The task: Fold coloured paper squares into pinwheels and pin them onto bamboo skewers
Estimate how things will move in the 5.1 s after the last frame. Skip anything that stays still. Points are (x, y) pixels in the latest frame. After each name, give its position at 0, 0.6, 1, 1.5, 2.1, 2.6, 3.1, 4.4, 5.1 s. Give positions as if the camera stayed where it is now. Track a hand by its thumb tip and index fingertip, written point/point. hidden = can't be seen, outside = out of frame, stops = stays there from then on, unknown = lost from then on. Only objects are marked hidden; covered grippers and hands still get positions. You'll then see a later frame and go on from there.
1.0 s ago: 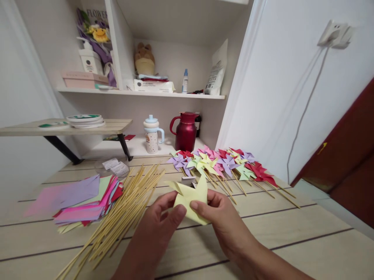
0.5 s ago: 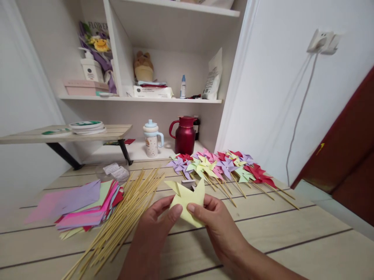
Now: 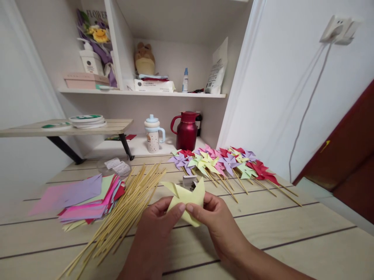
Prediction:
pale yellow paper pinwheel: (186, 201) (177, 200) (182, 204) (185, 204) (189, 202) (195, 190) (190, 197) (169, 182) (181, 191)
left hand: (186, 202)/(189, 193) (173, 196)/(178, 196) (177, 202)/(178, 205) (179, 208)/(183, 211) (183, 207)/(183, 196) (185, 199)/(185, 197) (189, 204)/(188, 205) (166, 183)/(167, 178) (179, 188)/(185, 188)
right hand: (185, 206)/(184, 200) (203, 182)/(195, 182) (184, 219)/(185, 186) (186, 217)/(188, 210) (191, 207)/(197, 211) (197, 193)/(199, 197) (192, 201)/(198, 205) (198, 196)/(185, 183) (190, 202)/(188, 201)

